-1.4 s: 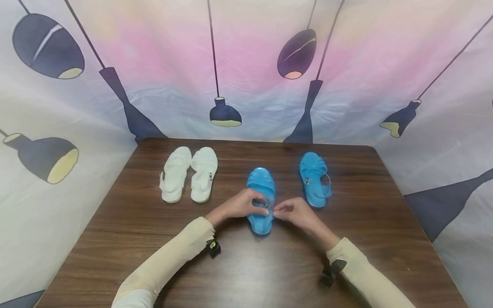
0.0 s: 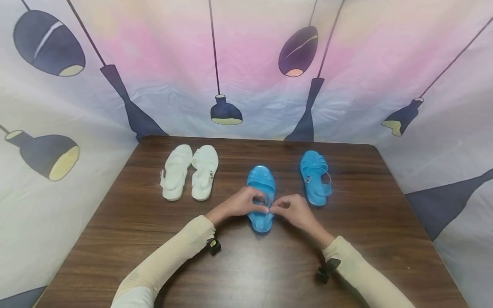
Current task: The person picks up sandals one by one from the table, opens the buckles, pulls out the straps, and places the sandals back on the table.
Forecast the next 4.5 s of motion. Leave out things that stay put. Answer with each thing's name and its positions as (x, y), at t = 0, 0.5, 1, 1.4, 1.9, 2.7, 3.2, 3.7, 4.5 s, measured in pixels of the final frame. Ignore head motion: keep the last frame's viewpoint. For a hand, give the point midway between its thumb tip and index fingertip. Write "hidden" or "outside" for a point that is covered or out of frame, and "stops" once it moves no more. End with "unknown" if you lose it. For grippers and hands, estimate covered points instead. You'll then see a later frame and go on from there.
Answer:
left hand: (262, 210) (264, 210) (262, 211) (263, 209) (258, 202) (258, 204) (254, 199) (257, 200) (250, 193)
right hand: (264, 210) (263, 206) (266, 198) (278, 205) (284, 216) (259, 204) stops

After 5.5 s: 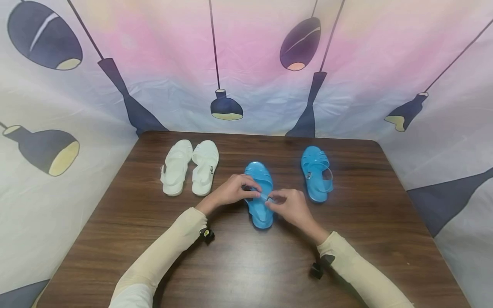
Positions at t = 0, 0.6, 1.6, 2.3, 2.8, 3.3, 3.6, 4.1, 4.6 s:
left hand: (255, 195) (259, 197) (251, 192) (251, 180) (255, 177) (244, 202) (250, 206) (254, 209) (257, 203)
right hand: (261, 200) (261, 200) (265, 200) (265, 200) (265, 199) (264, 204) (263, 204) (265, 203) (271, 197)

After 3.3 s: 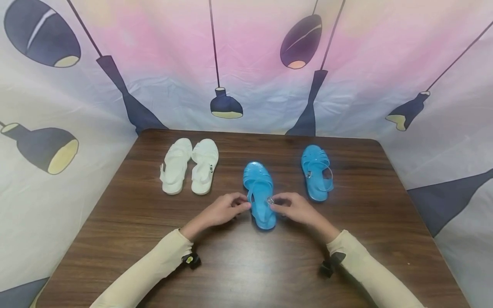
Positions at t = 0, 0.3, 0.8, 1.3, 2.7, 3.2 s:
blue jelly sandal: (260, 195) (261, 195) (262, 196) (264, 190) (334, 159) (351, 162)
left hand: (244, 201) (249, 205) (254, 208) (256, 202) (299, 183) (304, 183)
right hand: (264, 203) (263, 203) (265, 203) (271, 196) (345, 165) (360, 168)

